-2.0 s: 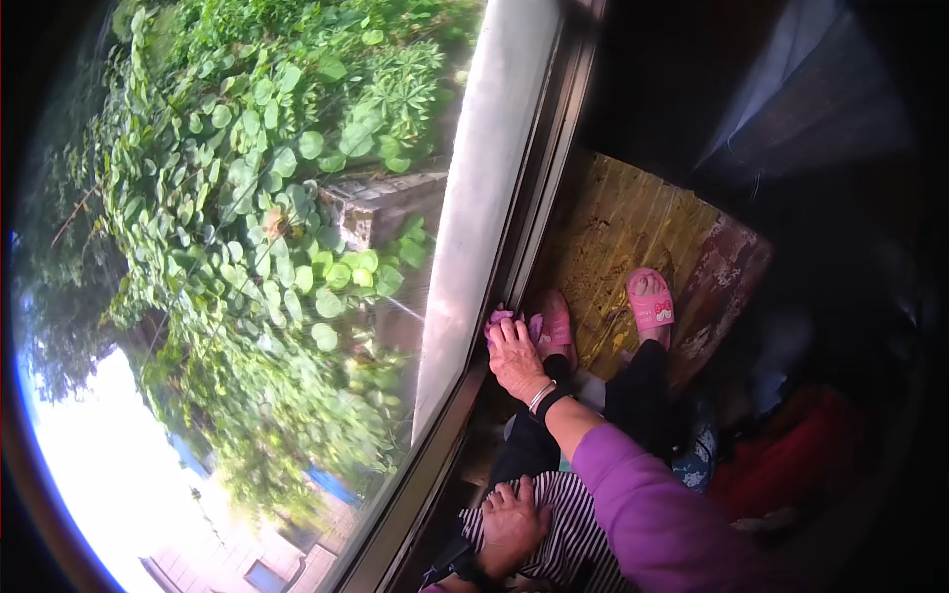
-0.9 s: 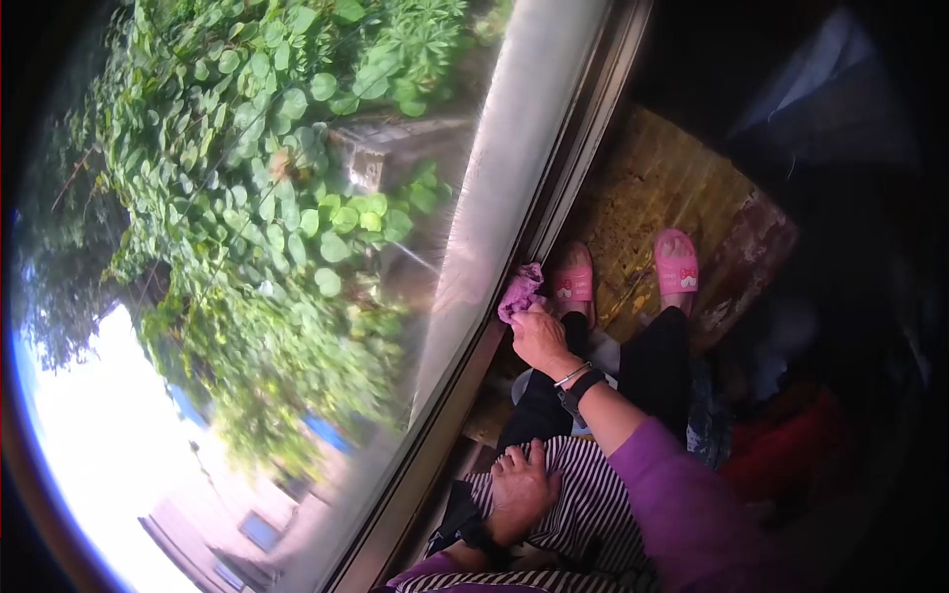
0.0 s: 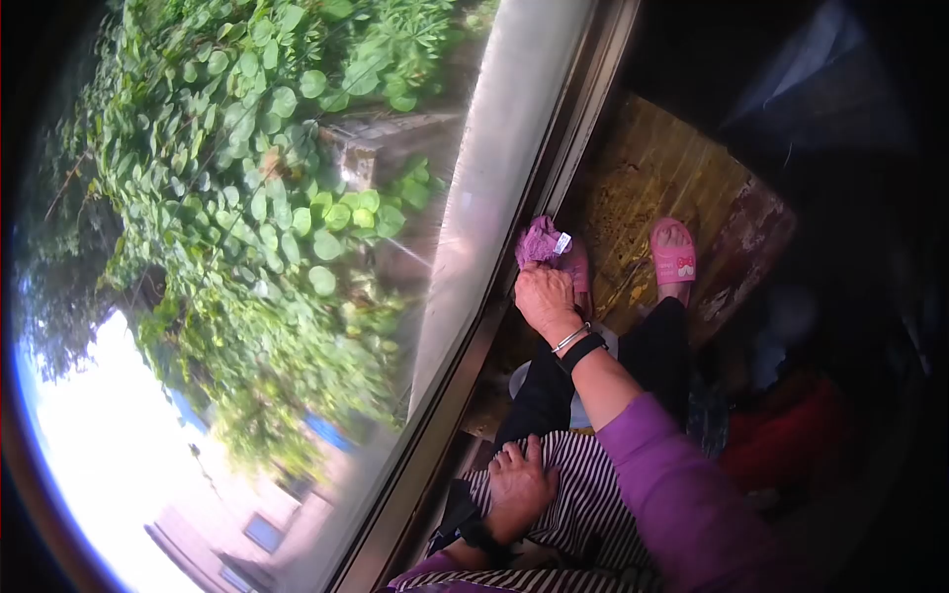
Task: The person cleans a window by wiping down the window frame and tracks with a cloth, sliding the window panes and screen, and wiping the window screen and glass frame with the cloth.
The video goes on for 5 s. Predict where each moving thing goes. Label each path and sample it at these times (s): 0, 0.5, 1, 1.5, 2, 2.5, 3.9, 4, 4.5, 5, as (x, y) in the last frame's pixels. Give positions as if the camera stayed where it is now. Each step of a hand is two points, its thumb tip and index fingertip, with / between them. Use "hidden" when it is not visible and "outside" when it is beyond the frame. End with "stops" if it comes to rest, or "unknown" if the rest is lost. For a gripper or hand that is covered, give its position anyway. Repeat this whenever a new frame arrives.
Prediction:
purple cloth: (540, 245) (512, 298) (613, 200) (621, 24) (515, 300) outside outside outside (598, 43) (695, 12)
right hand: (525, 280)/(528, 278) (512, 312)/(515, 307) (618, 184)/(604, 178) (589, 62)/(587, 62) (523, 308)/(522, 302) outside outside outside (587, 83)/(581, 70) (699, 5)/outside

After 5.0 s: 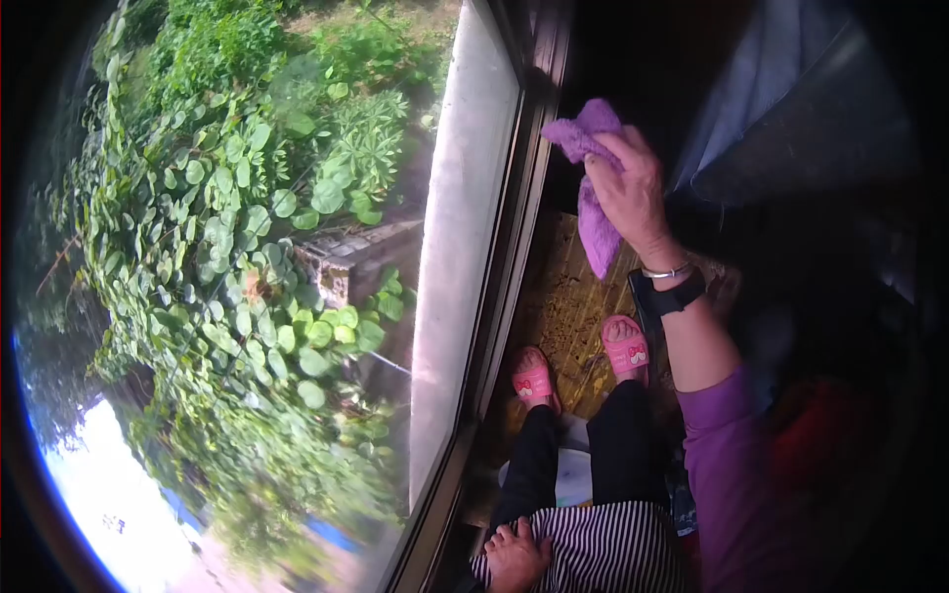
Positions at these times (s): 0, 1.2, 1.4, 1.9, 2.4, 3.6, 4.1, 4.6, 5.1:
purple cloth: (593, 166) (566, 99) (551, 108) (531, 217) (530, 407) (568, 73) outside (561, 126) (581, 18)
right hand: (596, 158)/(591, 143) (560, 117)/(557, 115) (557, 151)/(555, 149) (530, 267)/(526, 265) (508, 386)/(510, 380) (553, 76)/(557, 77) (567, 22)/(568, 16) (554, 130)/(567, 139) (557, 34)/(558, 31)

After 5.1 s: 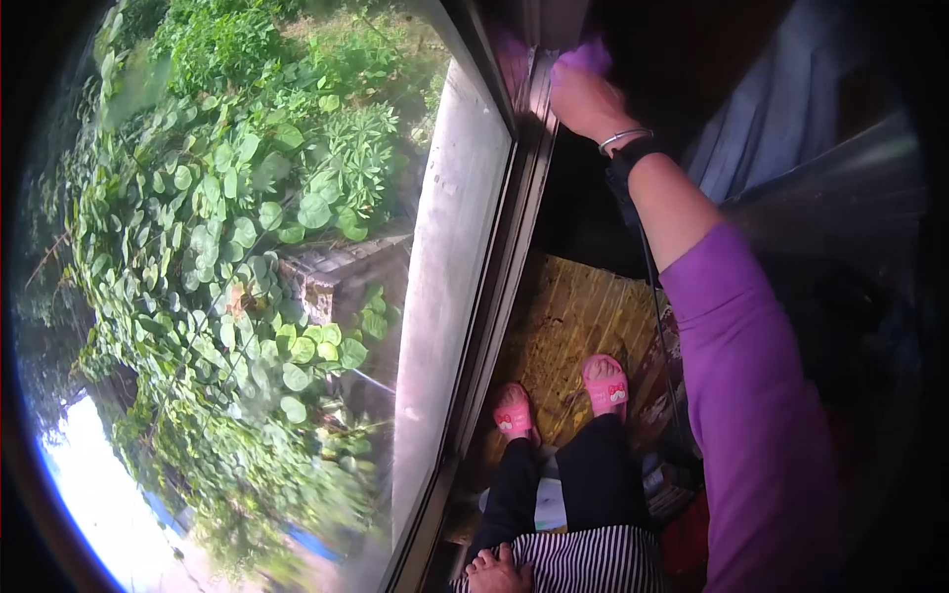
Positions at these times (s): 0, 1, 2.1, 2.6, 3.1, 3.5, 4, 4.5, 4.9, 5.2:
purple cloth: (584, 61) (511, 347) (482, 369) (461, 426) (505, 494) (507, 440) (464, 438) (464, 435) (461, 459) (515, 494)
right hand: (557, 78)/(558, 73) (479, 385)/(485, 384) (473, 410)/(464, 381) (455, 463)/(451, 439) (493, 492)/(501, 492) (506, 454)/(510, 436) (468, 466)/(460, 447) (459, 464)/(457, 447) (454, 458)/(456, 449) (500, 493)/(506, 490)

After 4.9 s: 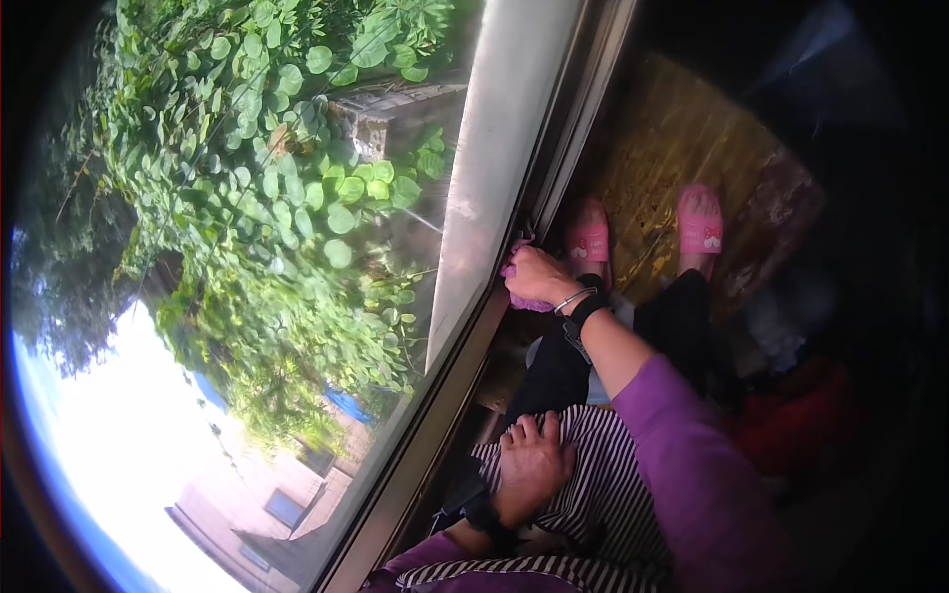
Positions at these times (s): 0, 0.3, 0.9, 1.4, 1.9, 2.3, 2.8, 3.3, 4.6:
purple cloth: (522, 282) (579, 344) (531, 249) (521, 287) (559, 236) (529, 267) (531, 281) (542, 277) (753, 444)
left hand: (570, 446)/(546, 413) (570, 443)/(547, 412) (570, 445)/(545, 414) (572, 445)/(547, 413) (573, 446)/(548, 415) (573, 443)/(547, 412) (573, 445)/(548, 414) (573, 445)/(549, 414) (364, 425)/(386, 374)
right hand: (514, 277)/(517, 269) (562, 339)/(569, 337) (516, 284)/(519, 271) (515, 295)/(522, 294) (544, 288)/(546, 256) (538, 289)/(528, 265) (522, 286)/(527, 287) (541, 289)/(544, 280) (756, 454)/(762, 440)

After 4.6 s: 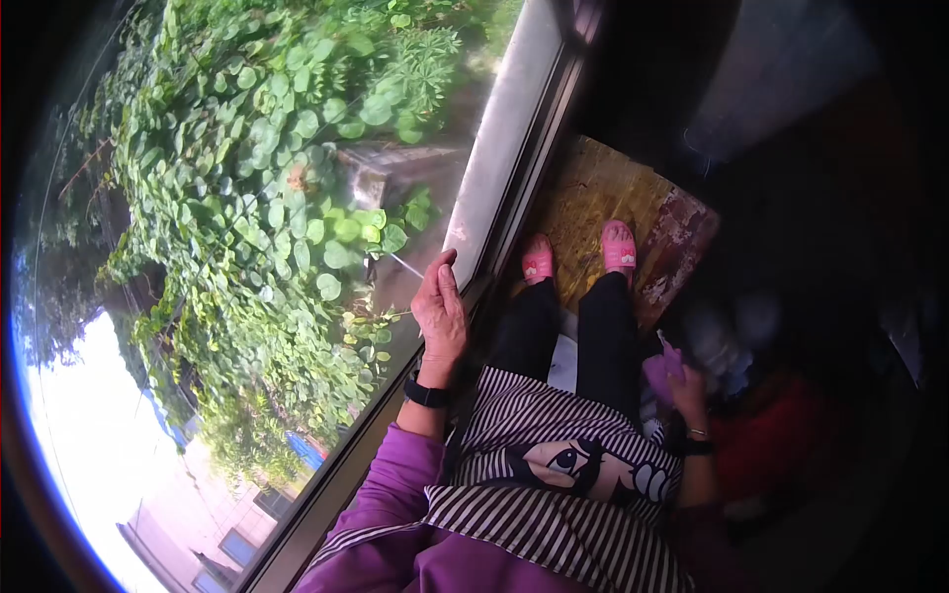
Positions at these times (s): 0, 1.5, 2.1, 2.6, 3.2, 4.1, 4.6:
purple cloth: (663, 371) (224, 560) (577, 449) (575, 449) (452, 483) outside outside
brown-framed sliding window pane: (304, 222) (162, 457) (128, 480) (111, 469) (224, 560) (204, 579) (220, 578)
left hand: (442, 268)/(448, 257) (308, 585)/(287, 587) outside (285, 583)/(258, 583) (279, 583)/(261, 585) outside outside
right hand: (667, 376)/(671, 369) (190, 521)/(150, 520) (546, 441)/(565, 423) (557, 457)/(574, 443) (438, 491)/(444, 467) (259, 583)/(243, 581) (264, 589)/(241, 589)

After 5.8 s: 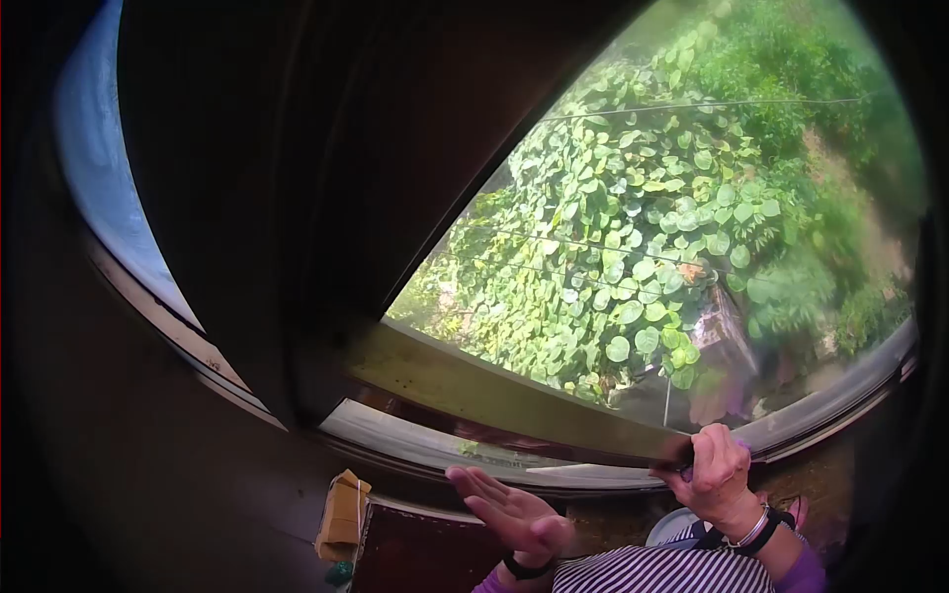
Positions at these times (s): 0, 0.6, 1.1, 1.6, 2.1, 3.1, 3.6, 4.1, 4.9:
purple cloth: (740, 449) (766, 450) (811, 450) (792, 444) (779, 449) (788, 469) hidden hidden hidden
brown-framed sliding window pane: (667, 252) (675, 239) (705, 222) (686, 234) (678, 236) (670, 248) (791, 321) (777, 333) (777, 333)
left hand: (537, 525)/(461, 498) (609, 497)/(549, 500) (671, 501)/(641, 482) (664, 506)/(631, 496) (649, 495)/(597, 481) (660, 501)/(651, 491) (650, 499)/(651, 428) (547, 515)/(488, 482) (438, 462)/(429, 466)
right hand: (662, 474)/(696, 446) (699, 479)/(719, 462) (745, 465)/(766, 449) (745, 470)/(757, 460) (719, 477)/(729, 466) (727, 482)/(743, 474) (802, 498)/(814, 495) (813, 528)/(825, 525) (799, 526)/(812, 522)

